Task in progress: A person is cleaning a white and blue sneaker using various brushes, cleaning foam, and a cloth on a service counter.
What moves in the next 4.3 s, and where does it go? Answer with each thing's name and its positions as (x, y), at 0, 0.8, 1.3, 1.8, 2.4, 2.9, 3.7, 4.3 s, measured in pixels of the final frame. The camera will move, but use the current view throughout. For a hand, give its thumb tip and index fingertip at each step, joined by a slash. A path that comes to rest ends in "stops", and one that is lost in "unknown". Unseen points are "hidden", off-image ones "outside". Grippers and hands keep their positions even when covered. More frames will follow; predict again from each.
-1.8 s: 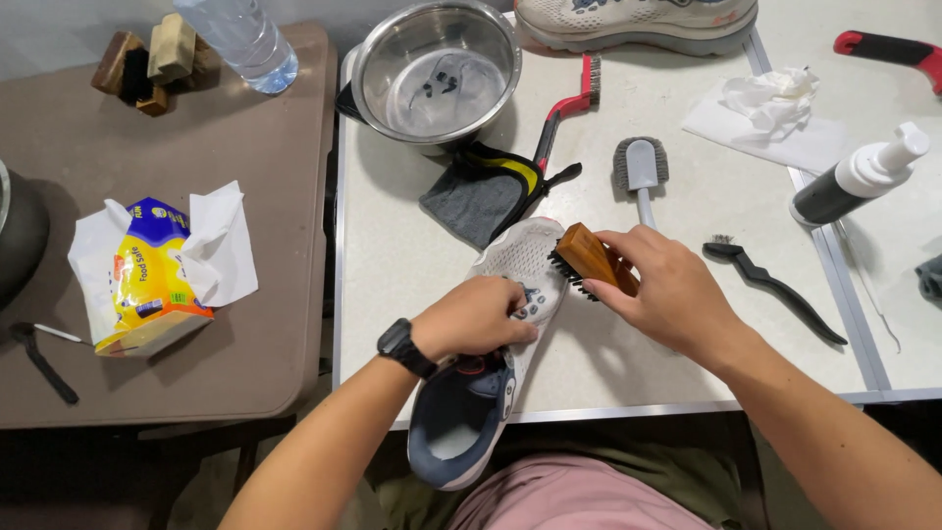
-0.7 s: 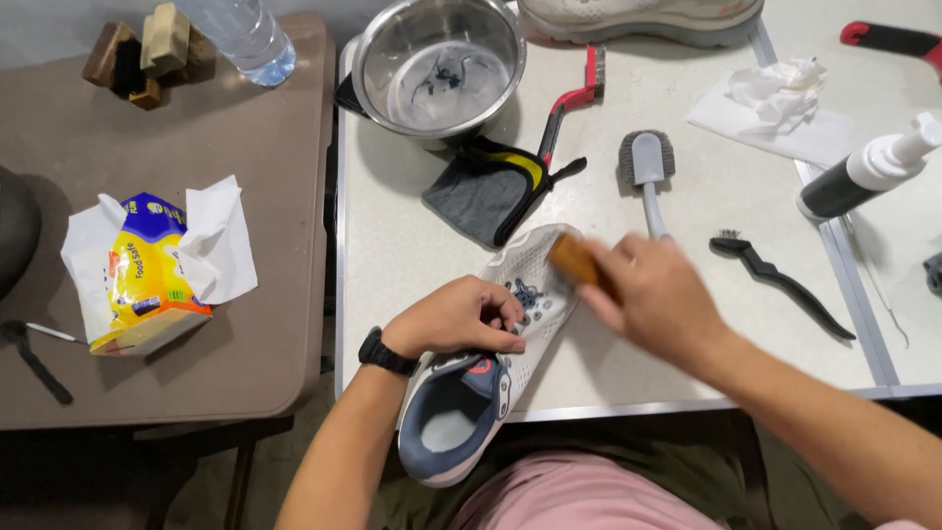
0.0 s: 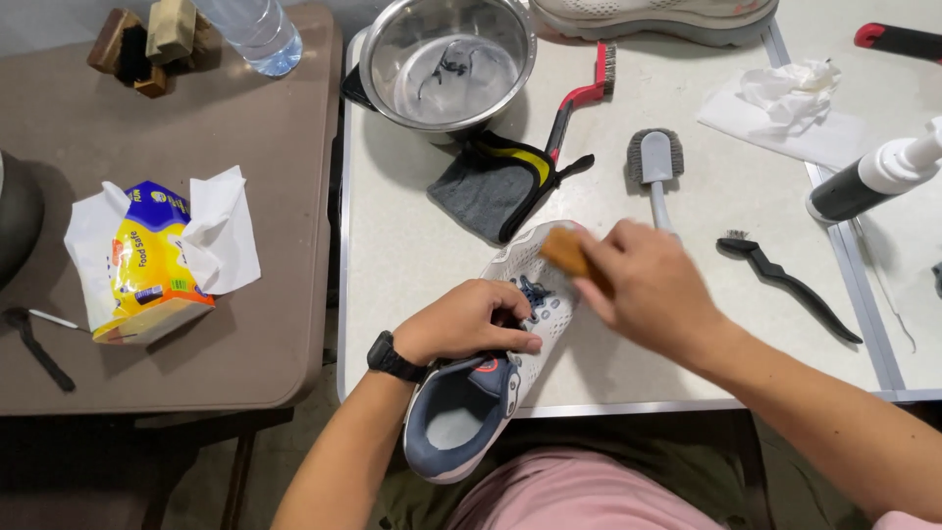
wooden block brush with black bristles: (574, 258) (536, 238) (535, 211) (543, 202) (519, 278) (519, 272) (559, 271) (585, 213)
right hand: (577, 283)/(577, 235) (545, 253)/(538, 221) (540, 228)/(536, 193) (551, 220)/(549, 187) (530, 294)/(517, 263) (529, 283)/(517, 251) (565, 284)/(555, 248) (590, 230)/(590, 194)

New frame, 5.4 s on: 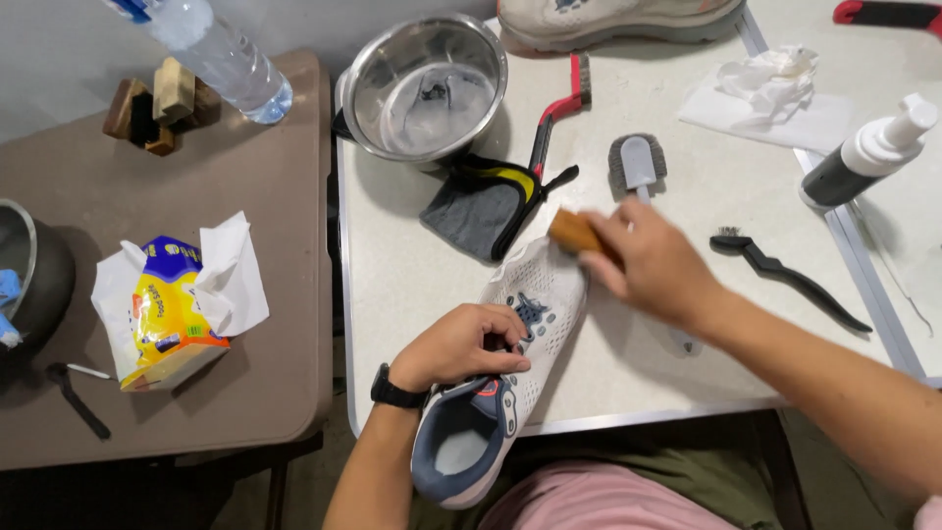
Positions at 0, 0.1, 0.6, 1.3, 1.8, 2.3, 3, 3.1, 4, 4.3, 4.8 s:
wooden block brush with black bristles: (584, 237) (564, 306) (583, 272) (560, 268) (520, 282) (511, 275) (575, 201) (600, 178) (554, 233) (553, 218) (551, 222)
right hand: (584, 258)/(584, 217) (569, 326)/(556, 284) (592, 294)/(588, 250) (567, 291)/(562, 254) (526, 295)/(516, 261) (519, 295)/(515, 258) (580, 224)/(583, 186) (603, 198)/(612, 159) (560, 253)/(559, 218) (562, 236)/(561, 201) (560, 240)/(560, 204)

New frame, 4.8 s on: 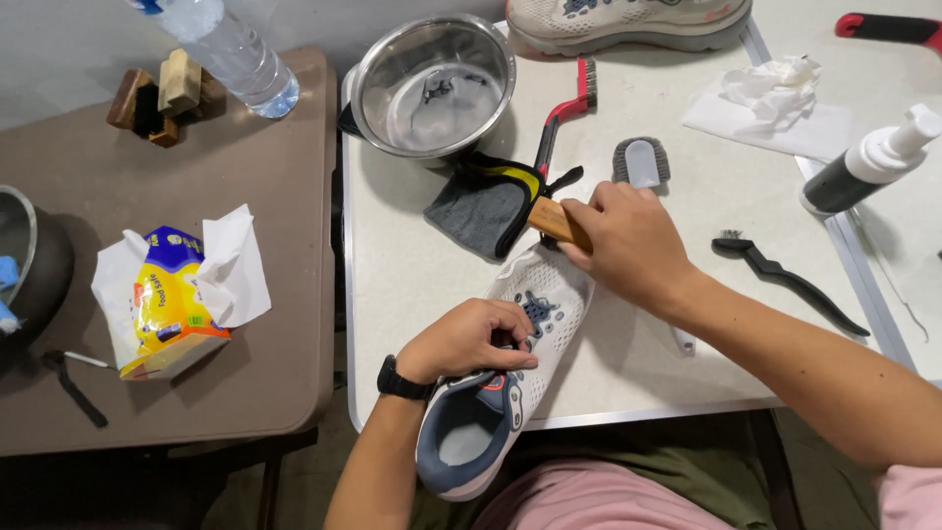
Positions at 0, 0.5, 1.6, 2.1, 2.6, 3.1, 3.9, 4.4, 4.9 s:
wooden block brush with black bristles: (559, 224) (549, 226) hidden (633, 258) (633, 258) (633, 258) (633, 258) (633, 258) (625, 277)
grey and yellow cloth: (483, 208) (483, 208) (483, 208) (505, 158) (558, 312) (562, 294) (648, 150) (439, 240) (439, 240)
grey long-handled brush: (642, 168) (642, 168) (687, 231) (678, 237) stops
right hand: (567, 241)/(568, 206) (557, 246)/(559, 214) (577, 220)/(587, 187) (532, 186)/(532, 159) (608, 335)/(551, 314) (607, 334)/(554, 285) (632, 179)/(646, 144) (594, 242)/(604, 194) (630, 287)/(641, 275)

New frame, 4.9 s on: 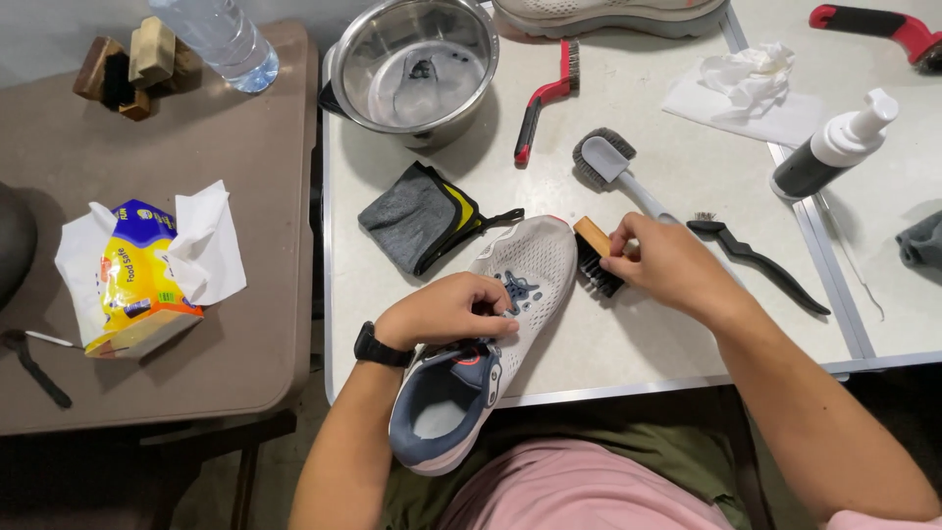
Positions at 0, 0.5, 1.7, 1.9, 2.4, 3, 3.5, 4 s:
wooden block brush with black bristles: (601, 256) (612, 244) (550, 277) (567, 229) (552, 267) (570, 240) (547, 282) (533, 294)
right hand: (606, 269)/(617, 257) (614, 269)/(625, 212) (555, 289)/(547, 244) (573, 250)/(568, 206) (552, 293)/(543, 245) (568, 265)/(566, 223) (552, 306)/(533, 265) (549, 312)/(521, 278)

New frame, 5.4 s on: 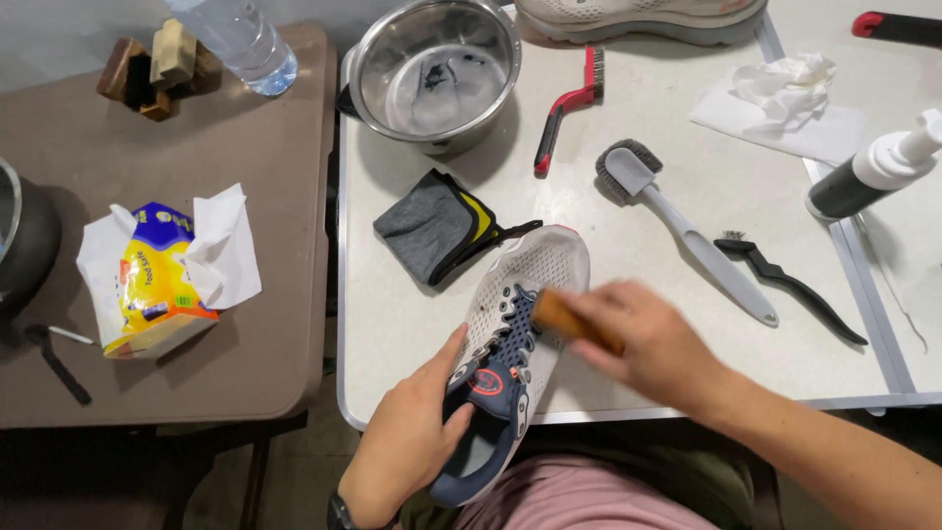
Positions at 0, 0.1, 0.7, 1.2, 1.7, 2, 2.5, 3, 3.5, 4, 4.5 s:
wooden block brush with black bristles: (574, 321) (566, 349) (562, 344) (569, 321) (578, 300) (574, 310) (575, 268) (550, 312) (538, 279) (549, 253) (549, 219)
left hand: (469, 408)/(462, 325) (460, 408)/(470, 340) (456, 388)/(477, 335) (459, 379)/(476, 330) (458, 380)/(477, 331) (461, 378)/(478, 334) (454, 385)/(474, 330) (459, 388)/(474, 332) (452, 384)/(475, 337) (466, 357)/(483, 334) (477, 361)/(483, 344)
right hand: (574, 348)/(560, 294) (570, 375)/(548, 324) (562, 374)/(542, 321) (568, 350)/(556, 297) (570, 328)/(569, 270) (574, 334)/(560, 277) (599, 270)/(574, 253) (564, 328)/(536, 296) (549, 299)/(525, 266) (548, 271)/(538, 229) (553, 236)/(550, 200)

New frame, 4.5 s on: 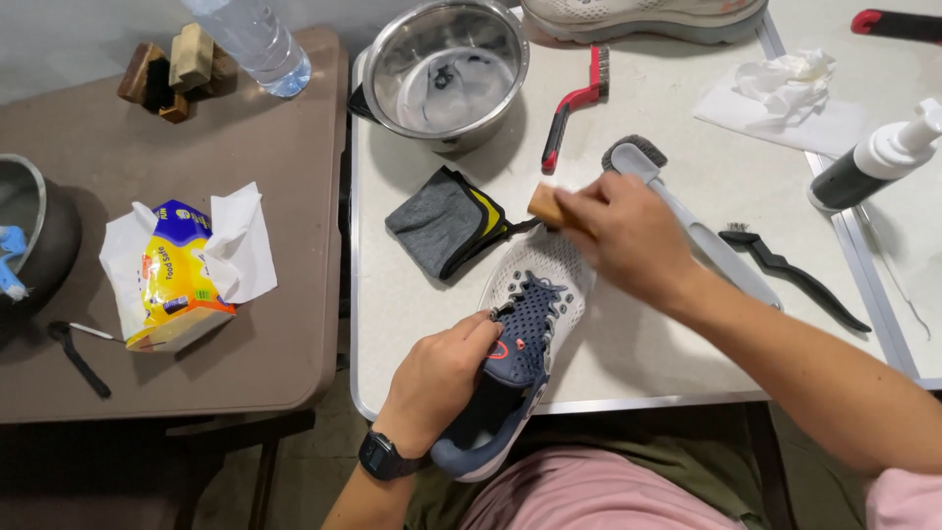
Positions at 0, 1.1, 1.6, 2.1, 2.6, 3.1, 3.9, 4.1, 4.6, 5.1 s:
white and blue sneaker: (514, 350) (512, 349) (517, 350) (519, 349) (517, 345) (514, 345) (494, 339) (496, 340) (490, 340) (497, 339)
wooden block brush with black bristles: (558, 212) (541, 243) (552, 218) (573, 207) (612, 224) (583, 335) (602, 310) (612, 283) (591, 266) (537, 324)
left hand: (489, 349)/(494, 333) (494, 339)/(488, 338) (493, 340)/(492, 330) (490, 335)/(490, 330) (476, 343)/(486, 321) (463, 346)/(476, 322) (456, 324)/(438, 302) (448, 322)/(456, 283) (441, 305)/(447, 303) (436, 297)/(440, 296)
right hand: (562, 228)/(559, 193) (542, 264)/(532, 236) (551, 235)/(547, 214) (578, 224)/(564, 190) (611, 243)/(606, 195) (575, 366)/(565, 307) (593, 326)/(625, 246) (612, 294)/(617, 249) (581, 287)/(596, 236) (547, 339)/(533, 305)

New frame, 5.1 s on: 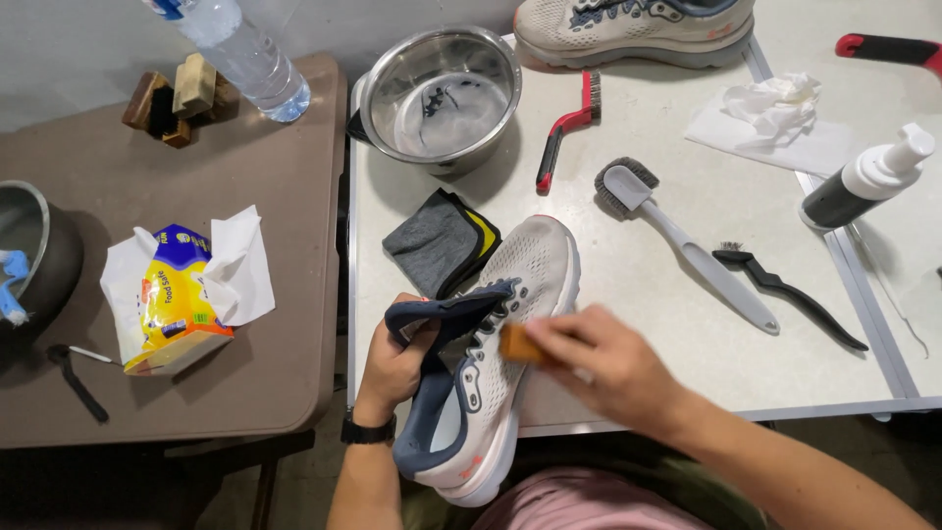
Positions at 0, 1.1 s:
wooden block brush with black bristles: (533, 346) (636, 300)
left hand: (433, 319)/(437, 318) (466, 329)/(480, 315)
right hand: (544, 361)/(528, 327) (629, 318)/(633, 273)

